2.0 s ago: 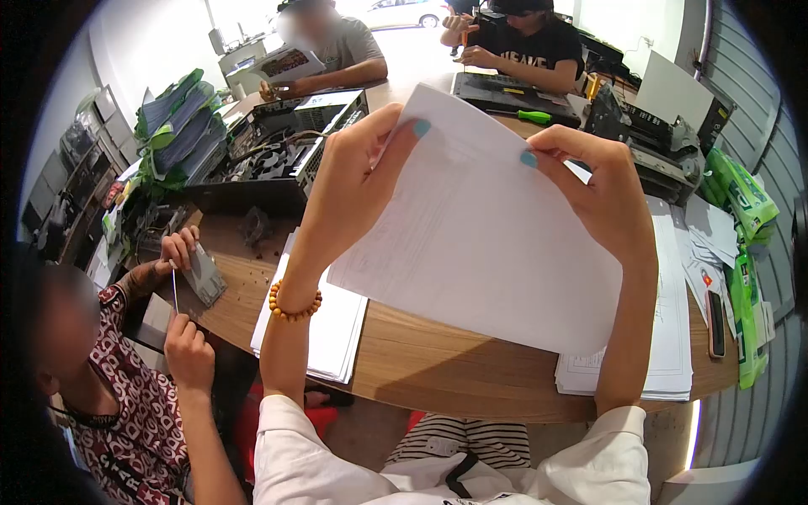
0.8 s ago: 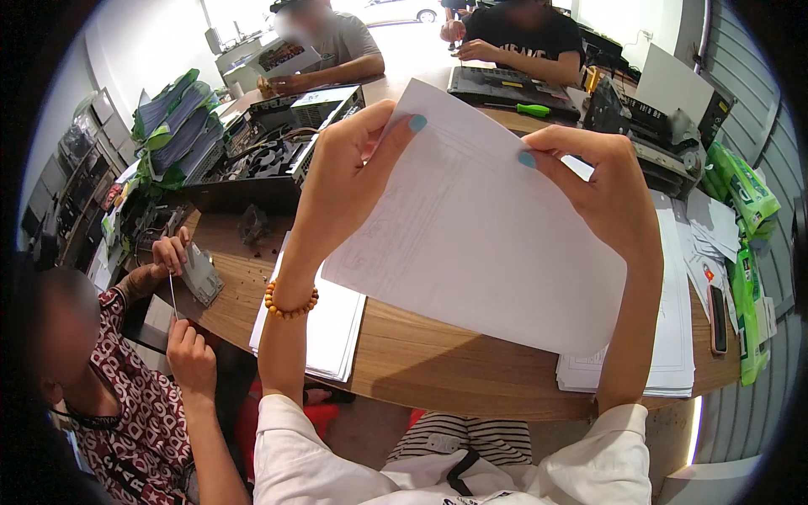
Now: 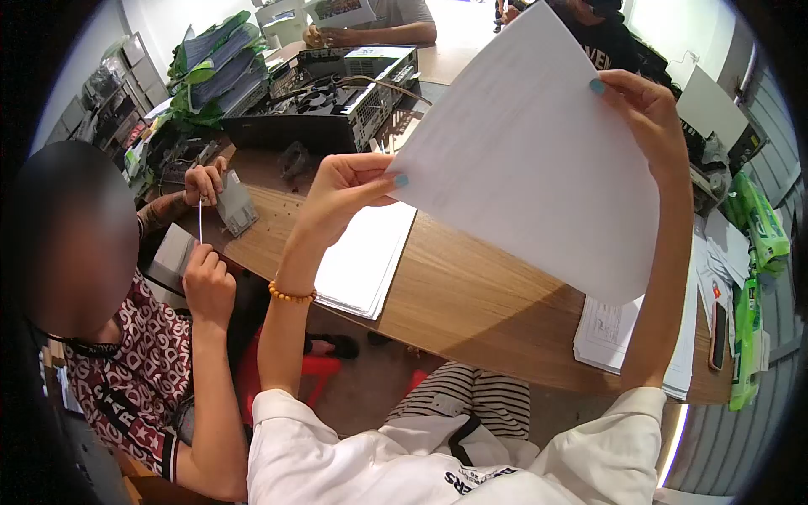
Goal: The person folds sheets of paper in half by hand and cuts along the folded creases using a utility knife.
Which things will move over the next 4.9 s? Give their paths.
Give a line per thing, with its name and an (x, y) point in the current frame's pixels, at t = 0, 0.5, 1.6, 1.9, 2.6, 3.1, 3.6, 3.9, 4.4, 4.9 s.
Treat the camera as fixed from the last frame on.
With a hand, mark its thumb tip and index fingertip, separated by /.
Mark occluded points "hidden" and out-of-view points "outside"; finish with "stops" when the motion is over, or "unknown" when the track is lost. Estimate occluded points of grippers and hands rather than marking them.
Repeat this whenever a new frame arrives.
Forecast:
folded white paper sheet: (537, 158) (522, 106) (502, 132) (480, 138) (480, 123) (506, 131) (519, 128) (521, 142) (527, 187) (522, 262)
left hand: (394, 177)/(405, 160) (424, 127)/(436, 139) (315, 124)/(368, 141) (360, 165)/(390, 170) (414, 193)/(429, 197) (423, 203)/(433, 196) (444, 224)/(452, 218) (443, 226)/(448, 224) (445, 267)/(451, 266) (459, 324)/(476, 283)
right hand: (596, 87)/(586, 77) (633, 52)/(626, 38) (612, 82)/(607, 69) (602, 58)/(596, 47) (619, 59)/(618, 47) (610, 71)/(609, 63) (625, 88)/(623, 76) (628, 84)/(617, 81) (596, 140)/(598, 137) (576, 219)/(576, 218)

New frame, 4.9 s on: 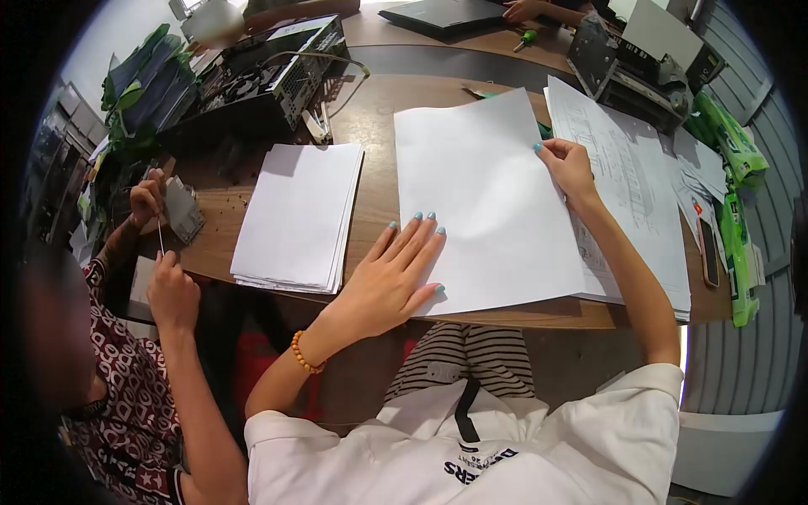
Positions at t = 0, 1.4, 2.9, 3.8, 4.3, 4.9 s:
folded white paper sheet: (486, 202) (474, 203) (438, 162) (368, 215) (393, 217) (415, 220)
green utility knife: (542, 129) (542, 129) (542, 129) (542, 129) (545, 160) (555, 338)
left hand: (431, 281)/(440, 233) (434, 255)/(414, 209) (444, 304)/(381, 257) (287, 173)/(270, 156) (312, 176)/(281, 144) (479, 308)/(470, 232)
right hand: (536, 148)/(535, 148) (401, 156)/(389, 135) (524, 275)/(498, 228) (511, 113)/(531, 91) (556, 181)/(561, 156) (570, 361)/(579, 331)

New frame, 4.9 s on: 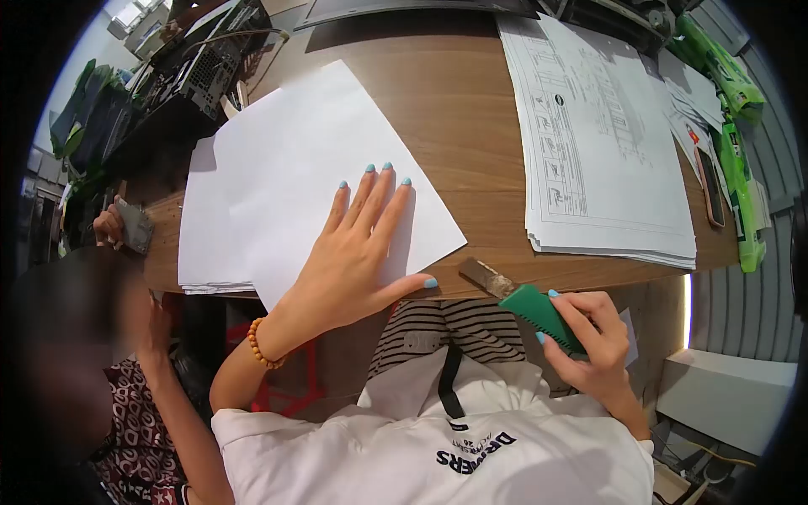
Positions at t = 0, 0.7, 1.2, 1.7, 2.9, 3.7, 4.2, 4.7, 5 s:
folded white paper sheet: (331, 189) (329, 191) (338, 201) (336, 208) (338, 204) hidden hidden hidden (330, 202)
green utility knife: (530, 307) (512, 302) (507, 322) (505, 334) (505, 313) (505, 297) (502, 284) (499, 272) (486, 264)
left hand: (427, 281)/(402, 190) (395, 256)/(398, 192) (390, 276)/(402, 217) (406, 278)/(387, 203) (410, 287)/(386, 216) unknown
right hand: (552, 334)/(558, 300) (535, 330)/(538, 292) (525, 347)/(531, 317) (517, 362)/(514, 335) (528, 328)/(511, 311) (530, 312)/(511, 293) (529, 304)/(511, 279) (523, 295)/(505, 266) (515, 288)/(495, 259)

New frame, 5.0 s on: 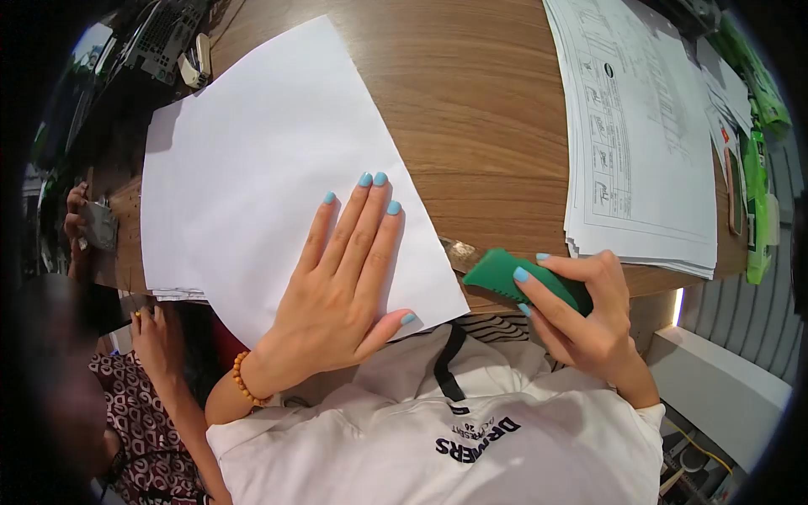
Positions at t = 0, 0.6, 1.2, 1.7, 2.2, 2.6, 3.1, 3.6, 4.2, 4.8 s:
folded white paper sheet: (308, 192) (309, 191) (305, 187) (307, 189) (290, 203) (291, 193) (298, 191) (305, 188) (315, 184) hidden
green utility knife: (511, 274) (508, 264) (483, 224) (468, 185) (456, 166) (468, 155) (480, 164) (482, 161) (469, 134) (473, 132)
left hand: (413, 304)/(386, 212) (414, 312)/(390, 218) (409, 311)/(383, 215) (411, 311)/(385, 215) (368, 196)/(327, 111) (372, 182)/(337, 105) (379, 185)/(344, 108) (384, 189)/(352, 110) (388, 192)/(360, 113) unknown
right hand: (541, 304)/(527, 278) (538, 295)/(526, 267) (515, 260)/(500, 222) (504, 225)/(487, 182) (497, 202)/(471, 159) (504, 188)/(474, 146) (513, 202)/(488, 158) (513, 199)/(491, 151) (500, 173)/(482, 129) (502, 171)/(486, 124)

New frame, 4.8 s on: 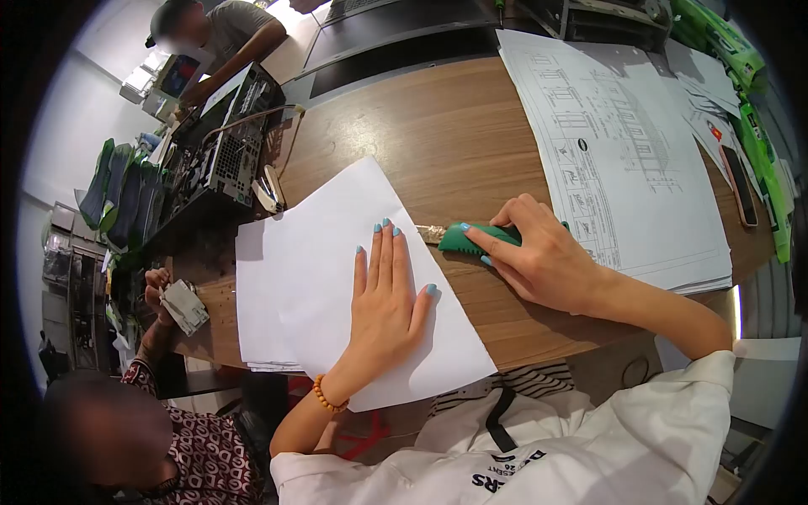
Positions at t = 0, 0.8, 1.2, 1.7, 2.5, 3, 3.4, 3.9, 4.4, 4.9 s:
green utility knife: (470, 239) (466, 230) (460, 224) (460, 215) (447, 209) (440, 201) (437, 200) (426, 195) (457, 192) (439, 190)
right hand: (497, 260)/(475, 232) (490, 252)/(470, 225) (483, 245)/(462, 218) (485, 233)/(463, 209) (471, 227)/(451, 204) (467, 214)/(441, 192) (458, 218)/(437, 197) (453, 210)/(429, 188) (485, 209)/(464, 187) (463, 205)/(444, 186)

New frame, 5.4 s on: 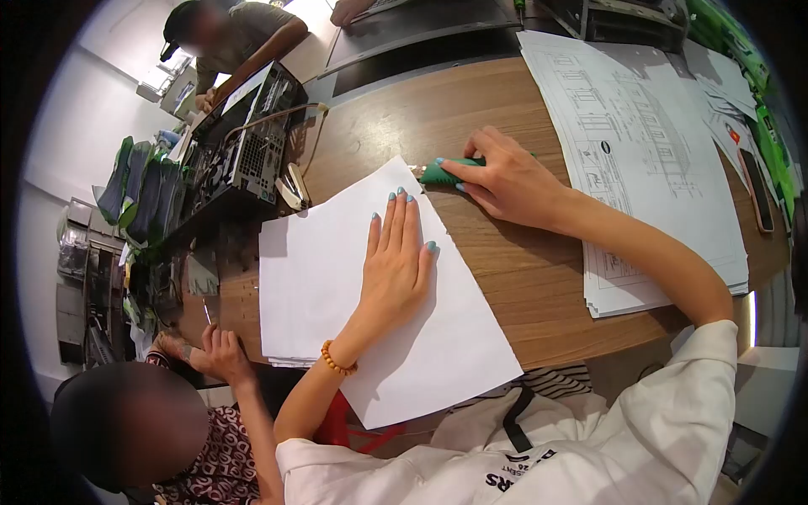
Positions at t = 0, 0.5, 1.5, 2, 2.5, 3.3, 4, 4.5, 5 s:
folded white paper sheet: hidden (400, 293) (394, 225) (422, 157) (395, 170) (403, 192) (403, 192) (383, 139) (343, 188)
green utility knife: (448, 172) (458, 120) hidden hidden hidden hidden hidden hidden hidden
right hand: (467, 186)/(449, 169) (471, 123)/(458, 92) (466, 148)/(451, 135) (508, 86)/(491, 75) (457, 108)/(452, 82) (471, 129)/(458, 93) (480, 138)/(462, 105) (501, 86)/(477, 63) (478, 153)/(433, 138)

